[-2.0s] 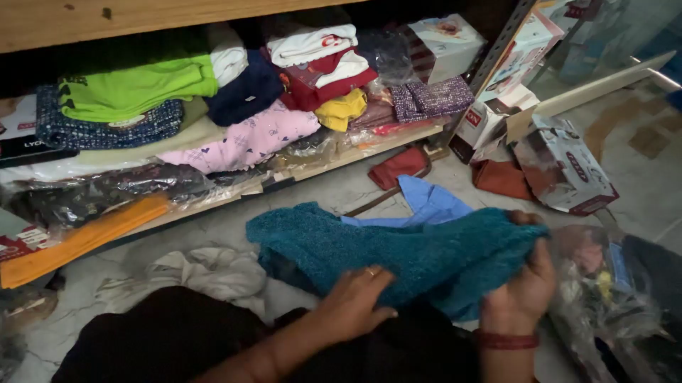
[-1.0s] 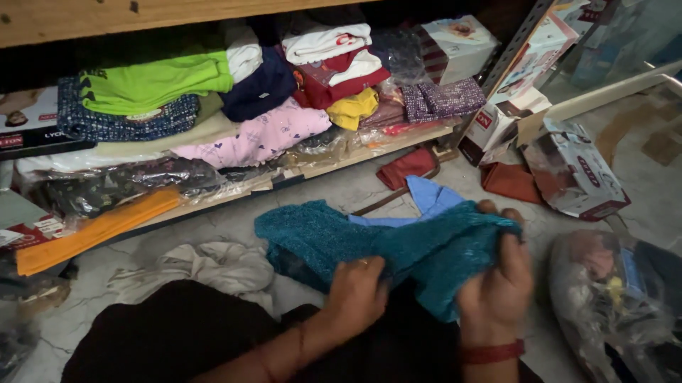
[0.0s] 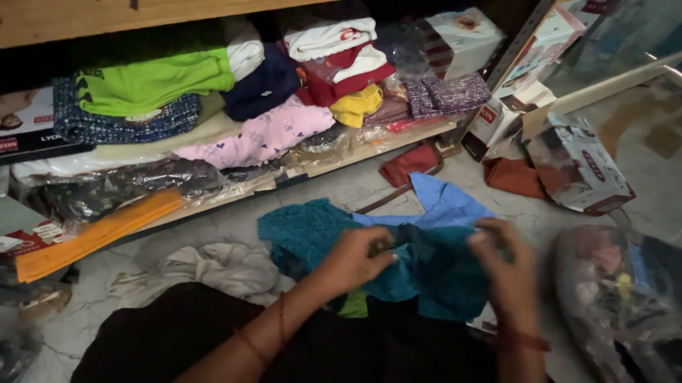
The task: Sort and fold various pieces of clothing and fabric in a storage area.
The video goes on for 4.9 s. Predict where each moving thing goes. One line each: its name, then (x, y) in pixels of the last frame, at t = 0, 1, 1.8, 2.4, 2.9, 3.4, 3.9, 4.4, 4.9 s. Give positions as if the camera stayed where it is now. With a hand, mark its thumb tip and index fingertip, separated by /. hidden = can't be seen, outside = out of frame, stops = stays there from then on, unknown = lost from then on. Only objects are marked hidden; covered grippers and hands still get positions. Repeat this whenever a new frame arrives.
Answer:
teal glittery fabric: (394, 261) (443, 247) (427, 268) (438, 255) (469, 237) (477, 250) (509, 242) (457, 261) (401, 255)
left hand: (393, 257)/(389, 247) (362, 262)/(367, 244) (349, 240)/(361, 228) (376, 285)/(384, 285) (402, 291)/(410, 272) (416, 319)/(426, 286) (381, 237)/(379, 226) (287, 186)/(293, 173) (270, 172)/(273, 167)
right hand: (473, 238)/(476, 226) (563, 227)/(534, 221) (514, 224)/(495, 218) (538, 178)/(521, 180) (594, 127)/(567, 129) (621, 126)/(596, 129) outside (623, 213)/(614, 212) (522, 229)/(515, 235)

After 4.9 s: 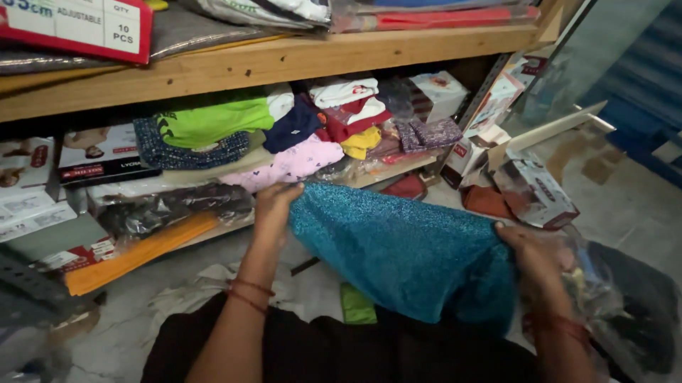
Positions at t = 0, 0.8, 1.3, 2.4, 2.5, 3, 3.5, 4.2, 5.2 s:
teal glittery fabric: (410, 253) (397, 270) (405, 257) (417, 259) (418, 257) (394, 250) (366, 258) (371, 278) (328, 277)
left hand: (302, 189)/(302, 185) (361, 246)/(353, 244) (386, 278)/(385, 266) (391, 264)/(386, 253) (388, 264)/(382, 252) (353, 204)/(350, 195) (346, 201)/(350, 191) (349, 295)/(362, 290) (276, 222)/(279, 219)
right hand: (501, 228)/(496, 234) (445, 239)/(433, 247) (398, 278)/(398, 258) (395, 273)/(392, 257) (392, 277)/(389, 256) (402, 295)/(407, 279) (331, 324)/(327, 311) (412, 256)/(410, 254) (387, 281)/(393, 280)

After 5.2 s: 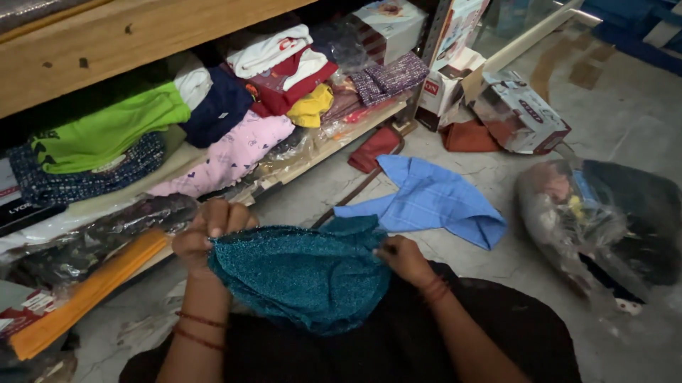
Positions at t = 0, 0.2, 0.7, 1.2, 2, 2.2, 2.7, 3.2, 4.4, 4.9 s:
teal glittery fabric: (304, 274) (309, 274) (308, 274) (308, 271) (351, 156) (360, 138) (356, 162) (382, 176) (386, 247) (381, 257)
left hand: (209, 243)/(212, 239) (215, 247)/(221, 242) (219, 249)/(227, 241) (176, 253)/(185, 244) (175, 105)/(168, 94) (184, 106)/(183, 99) (205, 112)/(203, 102) (239, 218)/(248, 216) (239, 282)/(251, 278) (220, 275)/(229, 276)
right hand: (377, 255)/(384, 251) (371, 251)/(377, 237) (382, 251)/(364, 237) (421, 226)/(418, 226) (536, 96)/(524, 75) (544, 82)/(527, 70) (537, 72)/(525, 69) (558, 154)/(546, 160) (561, 278)/(552, 267) (550, 288)/(537, 276)

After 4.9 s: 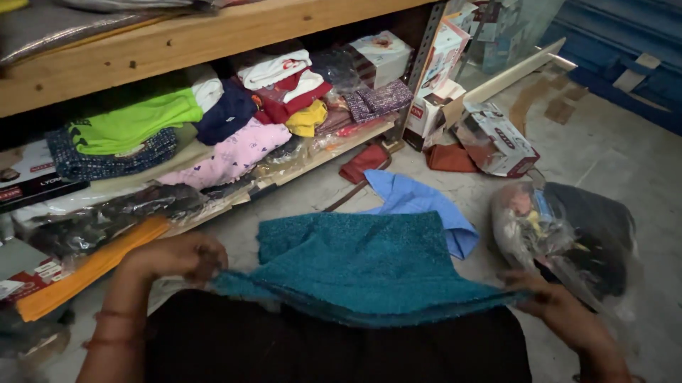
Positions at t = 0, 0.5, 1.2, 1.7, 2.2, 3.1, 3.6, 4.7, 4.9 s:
teal glittery fabric: (362, 266) (352, 253) (359, 255) (367, 254) (373, 254) (377, 181) (357, 236) (361, 231) (359, 228)
left hand: (212, 275)/(220, 277) (243, 226)/(242, 227) (253, 232)/(255, 228) (265, 217)/(267, 214) (286, 227)/(290, 219) (261, 181)/(266, 176) (279, 258)/(287, 249) (295, 276)/(307, 262) (336, 275)/(342, 240)
right hand: (515, 301)/(504, 290) (449, 232)/(451, 228) (445, 229)/(445, 232) (459, 224)/(464, 225) (455, 223)/(461, 218) (487, 197)/(489, 178) (453, 244)/(453, 250) (451, 214)/(446, 212) (446, 198)/(439, 193)

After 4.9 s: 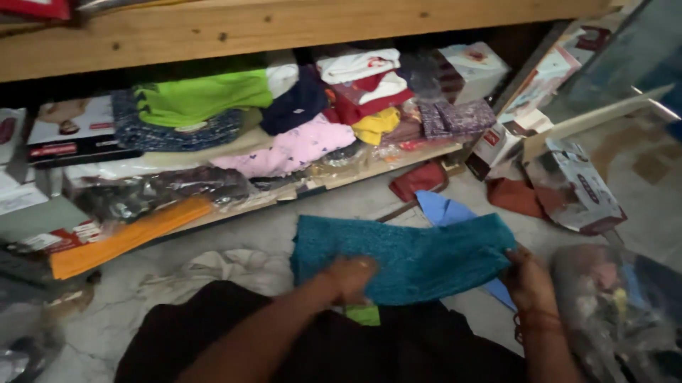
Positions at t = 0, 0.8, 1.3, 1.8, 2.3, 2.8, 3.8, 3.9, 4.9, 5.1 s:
teal glittery fabric: (400, 259) (350, 254) (344, 259) (345, 258) (357, 263) (356, 261) (343, 250) (341, 251) (330, 257) (331, 259)
left hand: (365, 306)/(379, 268) (308, 222)/(307, 238) (302, 253)/(294, 250) (304, 252)/(302, 238) (370, 319)/(361, 271) (384, 297)/(369, 254) (310, 218)/(342, 225) (312, 215)/(340, 224) (319, 223)/(299, 228) (325, 231)/(303, 223)
right hand: (508, 248)/(500, 240) (343, 292)/(338, 272) (392, 279)/(401, 269) (375, 289)/(381, 281) (398, 283)/(399, 285) (391, 290)/(393, 273) (346, 295)/(342, 267) (340, 298)/(337, 269) (377, 272)/(379, 270) (345, 290)/(352, 285)

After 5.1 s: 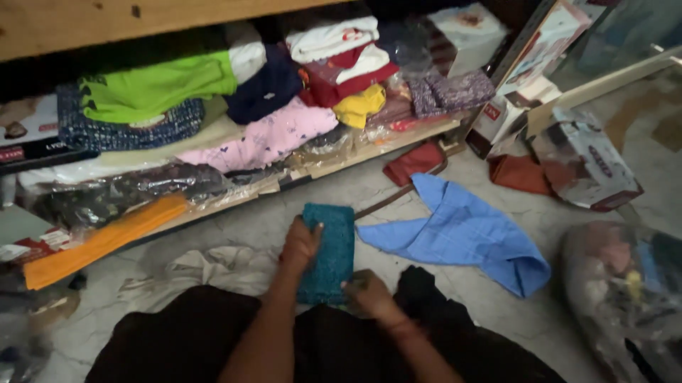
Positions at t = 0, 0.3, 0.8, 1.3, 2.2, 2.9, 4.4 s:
teal glittery fabric: (328, 253) (331, 256) (324, 253) (328, 249) (325, 247) (325, 247) (354, 248)
small folded green cloth: (358, 306) (357, 303) (354, 298) (358, 291) (353, 288) (365, 314) (353, 340)
left hand: (322, 224)/(300, 216) (326, 231)/(300, 209) (324, 290)/(340, 251) (334, 298)/(345, 270) (352, 267)/(351, 273) (373, 283)/(365, 288) (372, 277)/(381, 264)
right hand: (346, 283)/(353, 278) (336, 288)/(341, 289) (356, 299)/(370, 281) (349, 306)/(371, 280) (355, 267)/(364, 264) (356, 299)/(360, 272) (357, 289)/(358, 278)

